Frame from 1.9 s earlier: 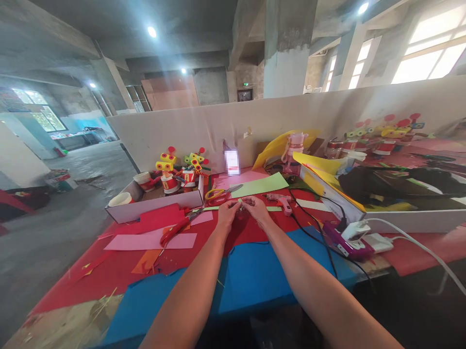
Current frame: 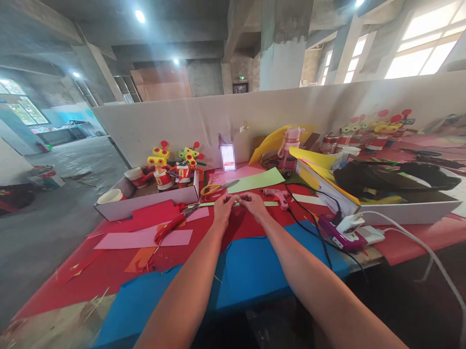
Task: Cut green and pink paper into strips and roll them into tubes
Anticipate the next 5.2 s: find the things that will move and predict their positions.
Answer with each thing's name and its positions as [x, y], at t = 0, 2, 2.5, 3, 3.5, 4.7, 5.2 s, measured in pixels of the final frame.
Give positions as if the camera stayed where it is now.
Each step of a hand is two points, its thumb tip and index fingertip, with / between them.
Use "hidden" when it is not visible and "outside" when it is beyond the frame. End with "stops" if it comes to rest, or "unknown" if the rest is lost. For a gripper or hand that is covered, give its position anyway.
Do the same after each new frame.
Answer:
pink hot glue gun: [279, 195] [277, 194] [277, 194] [265, 179] [262, 183] [251, 191] [252, 192]
right hand: [236, 199]/[238, 199] [278, 192]/[280, 193] [280, 202]/[279, 197] [264, 185]/[268, 190] [259, 190]/[262, 193] [253, 200]/[252, 198] [253, 201]/[252, 198]

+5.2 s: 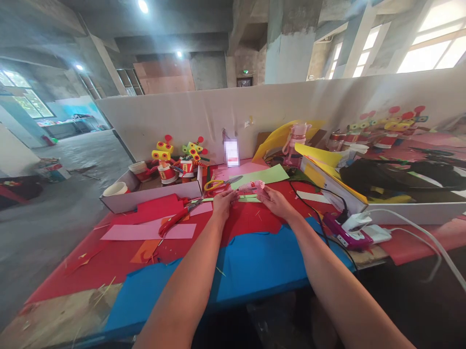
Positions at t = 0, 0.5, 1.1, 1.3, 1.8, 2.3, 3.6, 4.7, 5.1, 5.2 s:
pink hot glue gun: [256, 187] [256, 186] [257, 185] [257, 186] [257, 185] [258, 186] [258, 185] [274, 184] [279, 192] [282, 192]
right hand: [257, 197]/[256, 193] [258, 196]/[257, 195] [258, 196]/[257, 194] [258, 196]/[258, 195] [259, 196]/[259, 196] [259, 196]/[258, 195] [260, 194]/[262, 195] [271, 189]/[272, 192] [277, 188]/[282, 190] [271, 183]/[274, 185]

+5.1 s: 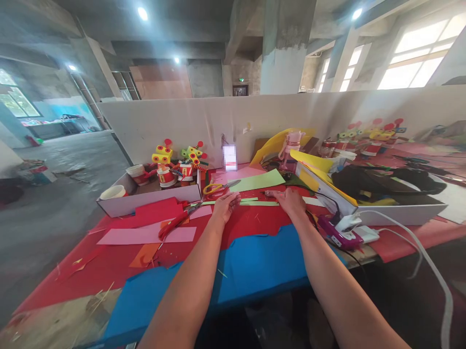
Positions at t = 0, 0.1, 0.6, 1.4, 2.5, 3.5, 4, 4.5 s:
left hand: [237, 194]/[237, 192] [238, 193]/[237, 193] [243, 194]/[240, 194] [244, 194]/[241, 195] [245, 198]/[247, 195] [245, 195]/[246, 195] stops
right hand: [275, 191]/[279, 193] [269, 187]/[272, 188] [241, 198]/[241, 193] [243, 195]/[243, 193] [244, 194]/[243, 195] stops

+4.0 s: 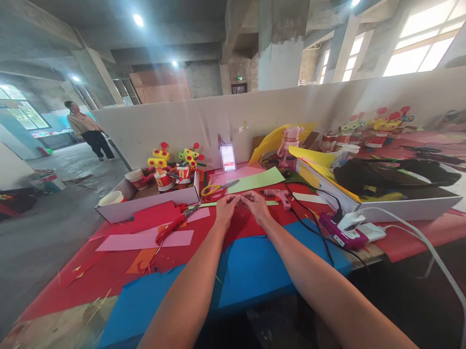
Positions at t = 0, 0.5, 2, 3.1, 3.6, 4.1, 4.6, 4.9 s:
small rolled green paper tube: [240, 197] [241, 199] [242, 198] [242, 196] [243, 195] [242, 192] [246, 189] [251, 186]
yellow-handled scissors: [220, 187] [220, 187] [220, 187] [220, 187] [220, 187] [221, 186] [220, 186] [229, 196]
left hand: [241, 196]/[241, 197] [242, 199]/[241, 199] [243, 197]/[242, 198] [245, 199]/[246, 197] [228, 194]/[230, 193] [217, 194]/[218, 186] [218, 198]/[218, 183] [222, 210]/[229, 194]
right hand: [240, 197]/[242, 198] [239, 198]/[242, 199] [241, 198]/[242, 199] [243, 195]/[243, 195] [242, 193]/[245, 195] [243, 192]/[243, 192] [247, 188]/[248, 189] [252, 185]/[252, 186]

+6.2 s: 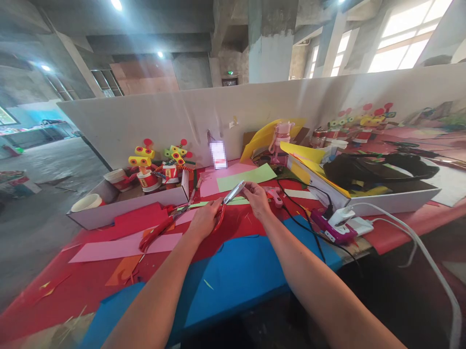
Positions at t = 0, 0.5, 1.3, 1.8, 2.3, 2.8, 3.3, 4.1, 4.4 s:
small rolled green paper tube: [243, 184] [242, 185] [243, 184] [240, 184] [236, 193] [235, 194] [229, 198] stops
yellow-handled scissors: [225, 201] [225, 200] [224, 201] [205, 199] [203, 195] [203, 196] [198, 202] stops
left hand: [215, 214]/[224, 199] [215, 213]/[223, 199] [217, 212]/[225, 200] [206, 206]/[203, 200] [204, 200]/[201, 197] [205, 200]/[201, 196] [233, 199]/[231, 199] unknown
right hand: [240, 186]/[241, 185] [240, 186]/[241, 186] [241, 186]/[242, 186] [240, 187]/[240, 184] [234, 193]/[235, 193] [233, 195]/[237, 193] [229, 199]/[230, 197] [226, 200]/[225, 194] [227, 199]/[225, 197]

